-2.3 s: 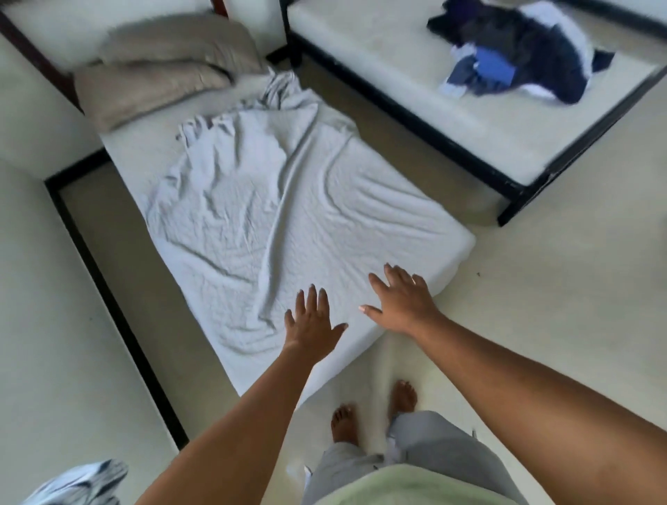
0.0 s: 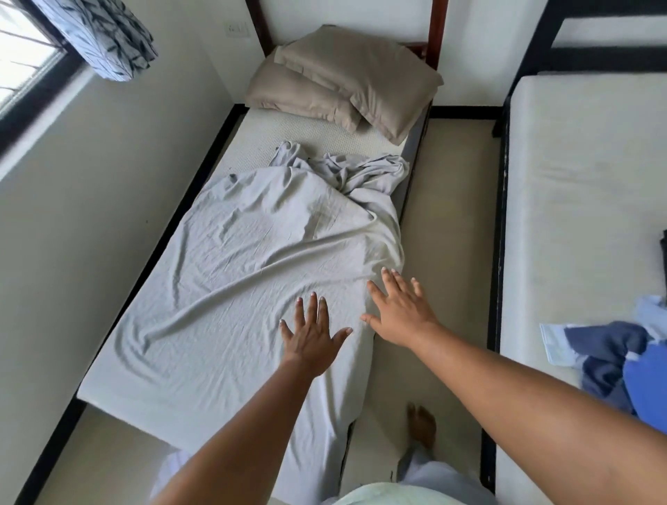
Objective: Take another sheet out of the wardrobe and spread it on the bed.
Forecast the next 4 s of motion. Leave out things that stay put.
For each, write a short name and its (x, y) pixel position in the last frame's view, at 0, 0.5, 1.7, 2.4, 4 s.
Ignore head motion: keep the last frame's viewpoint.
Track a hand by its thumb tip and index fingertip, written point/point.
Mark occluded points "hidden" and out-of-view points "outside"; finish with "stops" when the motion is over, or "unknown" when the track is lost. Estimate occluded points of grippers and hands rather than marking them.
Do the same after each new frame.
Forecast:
light grey bed sheet: (255, 292) (255, 292) (280, 246) (277, 240) (315, 122)
left hand: (348, 326)/(320, 299) (375, 246)/(345, 232) (382, 140)/(359, 146) (387, 152)/(360, 165) (350, 11)/(363, 32)
right hand: (362, 311)/(371, 276) (381, 232)/(385, 205) (382, 143)/(385, 143) (362, 141)/(366, 147) (344, 17)/(343, 42)

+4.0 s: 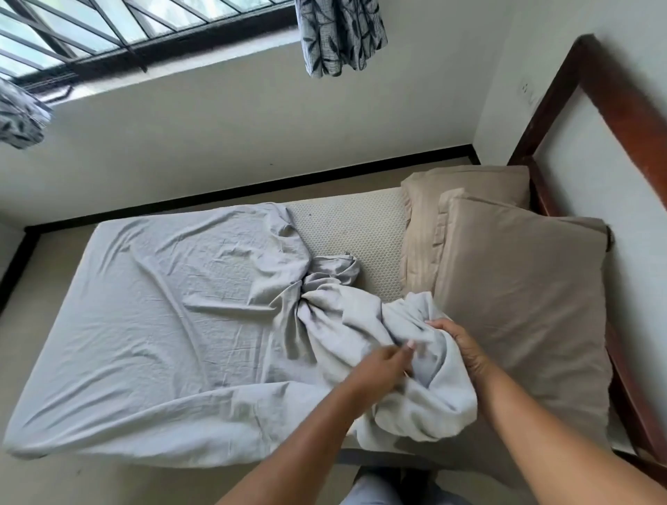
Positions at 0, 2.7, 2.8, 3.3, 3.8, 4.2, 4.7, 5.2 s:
light grey bed sheet: (240, 338) (261, 295) (252, 285) (260, 262) (311, 292) stops
beige striped pillow: (521, 318) (521, 318) (521, 318) (521, 318) (507, 307) (537, 290) (622, 253) (434, 220)
left hand: (420, 336)/(413, 368) (432, 233)/(415, 233) (424, 232)/(412, 222) (467, 190)/(440, 189) (488, 330)/(466, 289) (485, 335)/(461, 293) (514, 340)/(475, 315) (330, 276)/(347, 274)
right hand: (415, 324)/(402, 327) (468, 379)/(459, 366) (485, 360)/(476, 362) (490, 344)/(490, 348) (553, 343)/(582, 357) (604, 316)/(610, 328) outside (492, 152)/(495, 149)

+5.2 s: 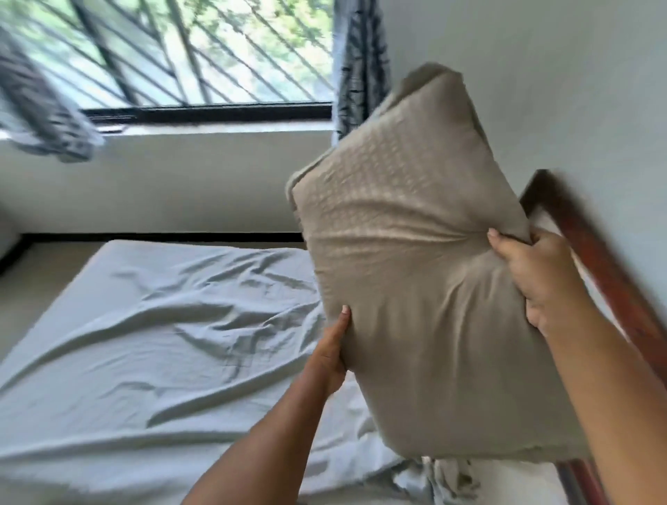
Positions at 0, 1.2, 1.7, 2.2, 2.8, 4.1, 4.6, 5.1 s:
beige striped pillow: (432, 281) (254, 317) stops
beige striped pillow: (473, 263) (473, 263) (473, 263) (473, 263) (467, 305) (321, 250) (137, 285) (140, 300)
left hand: (351, 307)/(361, 310) (155, 331)/(143, 333) (273, 345)/(264, 345) (452, 381)/(434, 366) (472, 377)/(442, 371) (263, 257)/(268, 262) (122, 325)/(116, 329) (191, 366)/(169, 350)
right hand: (484, 232)/(486, 231) (203, 325)/(214, 328) (294, 337)/(307, 341) (492, 389)/(508, 404) (487, 362)/(495, 375) (370, 204)/(371, 222) (210, 336)/(215, 343) (207, 367)/(222, 352)

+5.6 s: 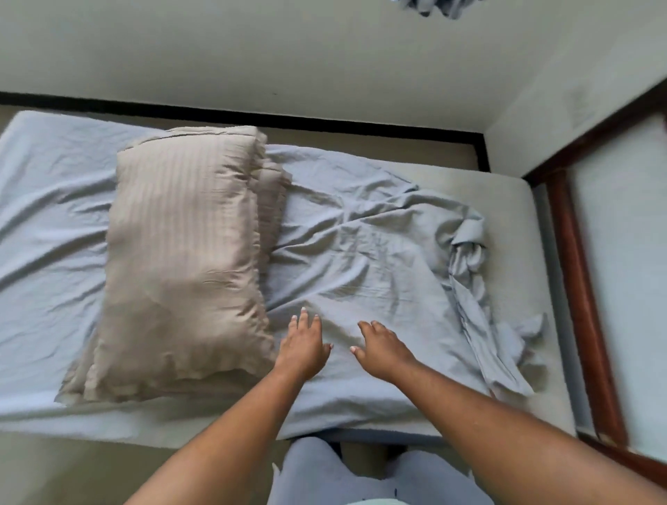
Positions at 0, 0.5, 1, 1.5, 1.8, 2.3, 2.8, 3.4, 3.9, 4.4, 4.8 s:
light grey bed sheet: (323, 271) (323, 271) (449, 296) (508, 318) (544, 325) (526, 311) (492, 308) (444, 268) (472, 226) (448, 242) (448, 223)
left hand: (330, 342)/(313, 313) (465, 399)/(446, 379) (532, 390)/(499, 378) (562, 345)/(549, 362) (648, 330)/(630, 343) (629, 340)/(624, 349) (565, 329)/(542, 315) (505, 264)/(484, 242) (534, 197)/(535, 206) (480, 236)/(473, 222) (522, 216)/(495, 221)
right hand: (353, 344)/(362, 321) (510, 420)/(526, 420) (519, 387)/(514, 388) (574, 455)/(541, 439) (627, 474)/(614, 472) (616, 436)/(615, 442) (592, 344)/(605, 331) (550, 257)/(578, 229) (552, 254)/(575, 231) (553, 252)/(575, 229) (554, 248)/(575, 226)

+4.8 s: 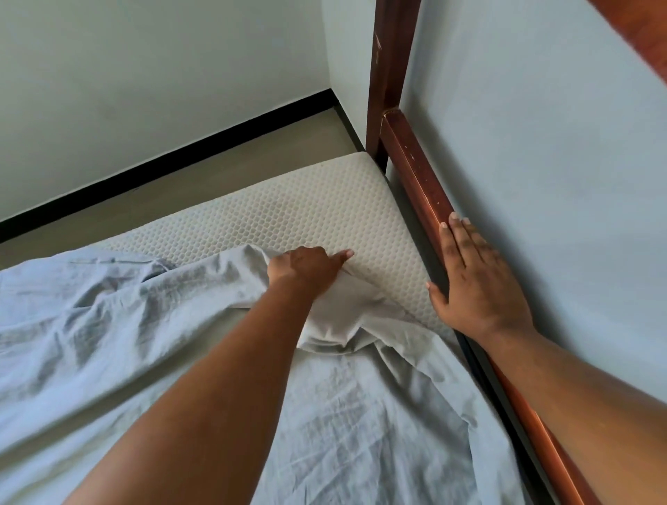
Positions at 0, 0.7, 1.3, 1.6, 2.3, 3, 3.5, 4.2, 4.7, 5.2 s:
light grey bed sheet: (177, 349) (179, 371) (275, 347) (214, 299) (252, 303) (236, 258) (262, 288) (269, 476) outside outside
left hand: (346, 245)/(318, 266) (296, 285)/(299, 285) (306, 65)/(309, 79) (356, 198)/(340, 189) (411, 194)/(411, 209) (363, 169)/(355, 173) (397, 196)/(387, 173) outside/(477, 488) outside outside
right hand: (433, 283)/(453, 223) (439, 282)/(458, 225) (436, 288)/(455, 232) (434, 283)/(454, 228) (446, 279)/(454, 228) (434, 285)/(452, 228) (440, 277)/(455, 222) (434, 325)/(459, 277) outside outside

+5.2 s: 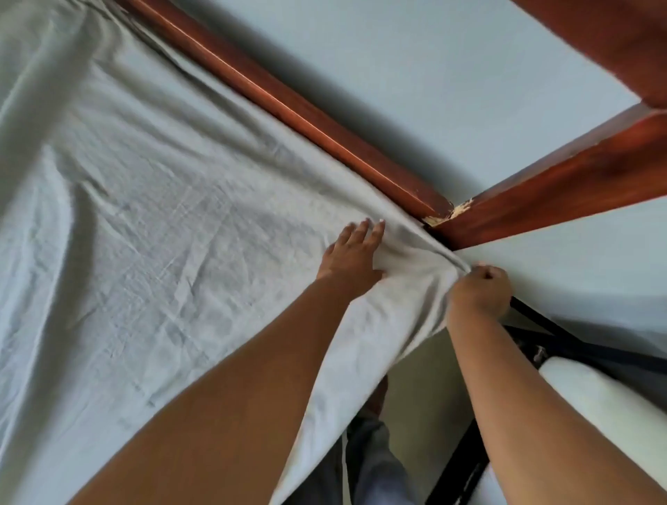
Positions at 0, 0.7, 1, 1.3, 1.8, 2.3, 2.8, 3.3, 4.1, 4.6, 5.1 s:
light grey bed sheet: (177, 260) (200, 284) (248, 290) (252, 286) (276, 295) (280, 285) (304, 303) (281, 281) (276, 221) (290, 202) (280, 228)
left hand: (383, 269)/(379, 216) (386, 365)/(376, 318) (356, 348)/(357, 348) (369, 365)/(358, 342) (376, 355)/(371, 359) (369, 316)/(369, 346) (388, 324)/(388, 343) (377, 347)/(387, 334) (404, 302)/(410, 282) (404, 290)/(398, 273) (417, 290)/(427, 244)
right hand: (487, 263)/(480, 266) (439, 307)/(434, 311) (461, 302)/(467, 296) (367, 399)/(368, 391) (371, 380)/(360, 372) (363, 349)/(370, 349) (434, 381)/(438, 393) (373, 368)/(359, 371) (375, 389)/(374, 381) (374, 381)/(375, 374) (374, 379)/(374, 370)

